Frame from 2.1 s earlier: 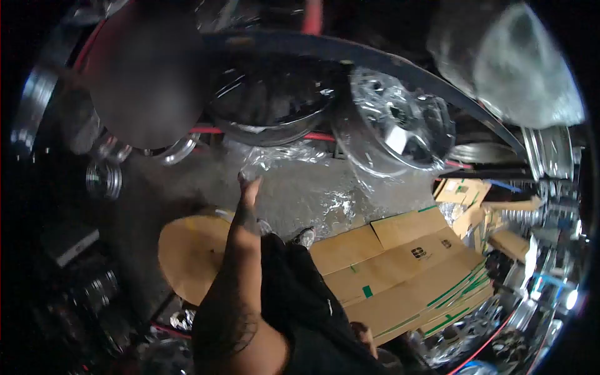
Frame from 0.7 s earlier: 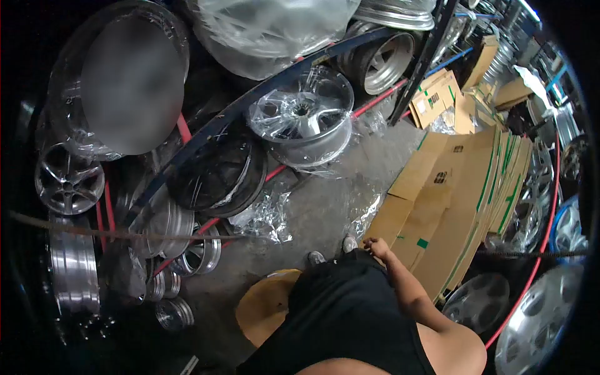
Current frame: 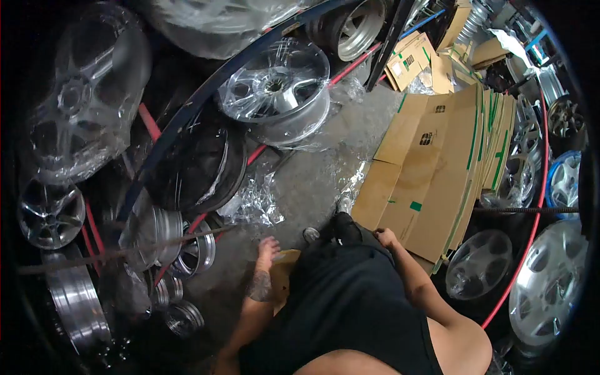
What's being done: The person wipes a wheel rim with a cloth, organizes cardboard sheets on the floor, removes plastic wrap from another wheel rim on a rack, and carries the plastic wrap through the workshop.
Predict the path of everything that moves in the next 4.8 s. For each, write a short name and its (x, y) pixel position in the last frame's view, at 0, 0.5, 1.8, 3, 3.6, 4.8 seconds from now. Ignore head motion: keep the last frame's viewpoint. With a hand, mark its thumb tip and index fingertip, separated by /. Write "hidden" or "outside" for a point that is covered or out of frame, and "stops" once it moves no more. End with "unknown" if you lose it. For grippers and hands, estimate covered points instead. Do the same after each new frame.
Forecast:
flattened cardboard box with label: (422, 171) (422, 171) (421, 161) (395, 131) (407, 137) (422, 169)
left hand: (272, 241)/(273, 237) (283, 234)/(284, 231) (314, 192)/(316, 192) (311, 173)/(314, 174) (313, 180)/(315, 181) (314, 185)/(315, 185)
right hand: (375, 233)/(374, 233) (374, 218)/(372, 218) (424, 214)/(430, 208) (395, 188)/(400, 182) (414, 196)/(419, 192) (447, 229)/(451, 228)

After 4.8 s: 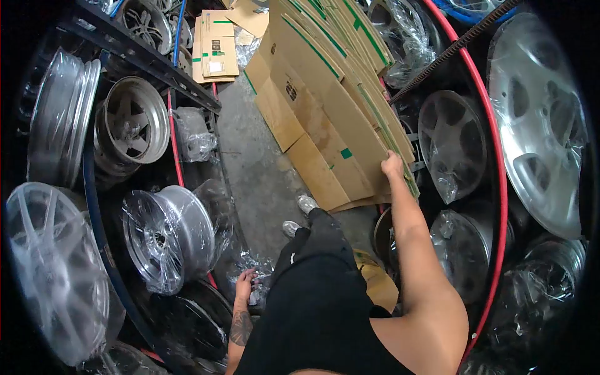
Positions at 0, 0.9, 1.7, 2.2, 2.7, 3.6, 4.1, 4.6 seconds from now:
flattened cardboard box with label: (314, 122) (312, 123) (312, 123) (312, 123) (283, 42) (226, 26) outside (288, 16)
bunch of flattened cardboard sheets: (347, 70) (347, 70) (347, 70) (347, 70) (289, 30) (237, 59) (258, 18) (298, 37)
left hand: (251, 274)/(254, 270) (243, 261)/(245, 257) (203, 134)/(208, 131) (207, 68)/(210, 68) (258, 2)/outside (209, 12)/(217, 9) outside outside
right hand: (384, 160)/(388, 151) (385, 140)/(404, 122) (354, 72)/(372, 64) (320, 36)/(340, 29) (305, 37)/(322, 31) (226, 43)/(242, 34) outside outside

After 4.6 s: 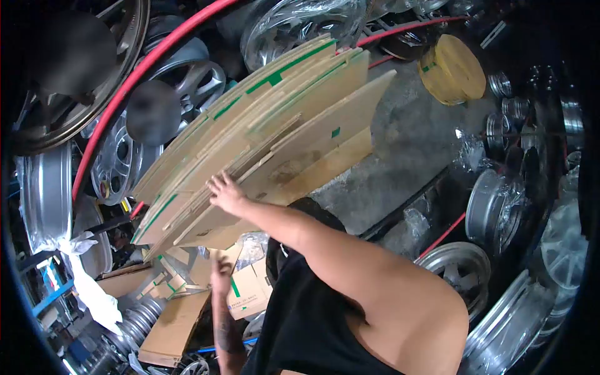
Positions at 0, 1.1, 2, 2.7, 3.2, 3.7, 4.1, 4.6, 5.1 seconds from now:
flattened cardboard box with label: (295, 169) (338, 197) (369, 108) (366, 108) (362, 108) (357, 124) stops
left hand: (229, 267)/(218, 252) (249, 278)/(252, 263) (365, 153)/(358, 152) (346, 146)/(335, 147) (352, 134)/(341, 134) (328, 149)/(323, 144) (262, 216)/(260, 222) (259, 239)/(263, 239) (233, 192)/(225, 174)
right hand: (219, 203)/(216, 198) (312, 238)/(314, 235) (410, 102)/(405, 94) (406, 227)/(404, 225) (387, 229)/(386, 225) (382, 195)/(379, 194) (324, 244)/(324, 237) (351, 257)/(353, 254) (365, 247)/(363, 244)

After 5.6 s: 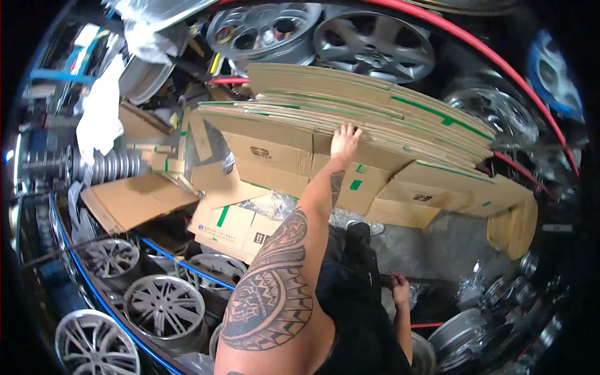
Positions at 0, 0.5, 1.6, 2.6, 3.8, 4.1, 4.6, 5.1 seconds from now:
flattened cardboard box with label: (441, 197) (441, 197) (441, 197) (441, 197) (412, 244) (411, 241) (440, 252) (460, 210)
bunch of flattened cardboard sheets: (314, 150) (317, 165) (327, 171) (336, 151) stops
left hand: (354, 139)/(357, 128) (346, 166)/(348, 158) (253, 172)/(270, 151) (312, 195)/(332, 179) (400, 155)/(426, 144) (397, 152)/(425, 143) (413, 176)/(433, 156) (497, 205)/(498, 199)
right hand: (392, 278)/(391, 275) (389, 269)/(388, 265) (418, 272)/(417, 267) (329, 284)/(327, 283) (367, 274)/(367, 276) (361, 274)/(363, 277) (405, 276)/(403, 277) (428, 292)/(440, 286)

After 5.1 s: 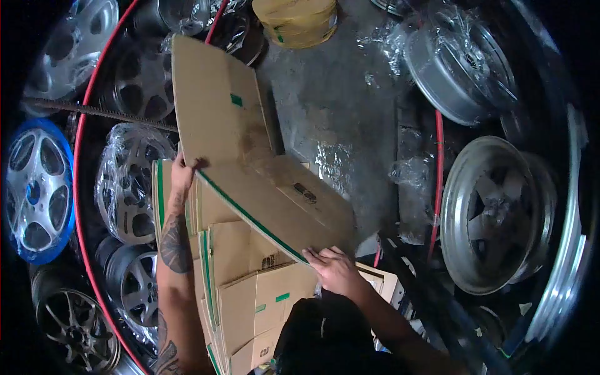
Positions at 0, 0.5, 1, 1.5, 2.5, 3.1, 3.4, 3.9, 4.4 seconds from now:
flattened cardboard box with label: (253, 164) (238, 145) (249, 159) (256, 137) (230, 84) (233, 91) stops
left hand: (197, 157)/(195, 149) (178, 210)/(179, 198) (203, 212)/(191, 191) (214, 159)/(216, 149) (178, 80)/(168, 77) (192, 110)/(181, 95) (197, 115)/(171, 105) (115, 80)/(110, 72) (117, 89)/(112, 82)
right hand: (319, 270)/(308, 252) (377, 154)/(363, 141) (241, 87)/(232, 89) (241, 57)/(233, 61) (392, 131)/(387, 120) (422, 116)/(419, 111) (508, 30)/(504, 19) unknown

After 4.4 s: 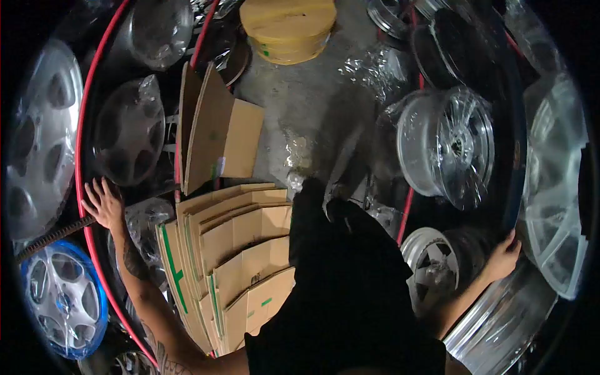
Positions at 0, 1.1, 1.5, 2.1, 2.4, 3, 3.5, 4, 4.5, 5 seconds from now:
left hand: (111, 187)/(101, 178) (109, 189)/(103, 183) (107, 192)/(102, 179) (164, 77)/(152, 74) (305, 14)/(308, 13) outside outside (375, 24)/(380, 31) (392, 139)/(393, 150) (480, 275)/(481, 282)
right hand: (513, 231)/(519, 241) (516, 227)/(521, 233) (487, 152)/(487, 148) (365, 29)/(366, 30) (374, 16)/(374, 20) (391, 40)/(390, 48) (365, 78)/(364, 82) (320, 108)/(318, 114) (292, 188)/(294, 185) (406, 330)/(410, 325)

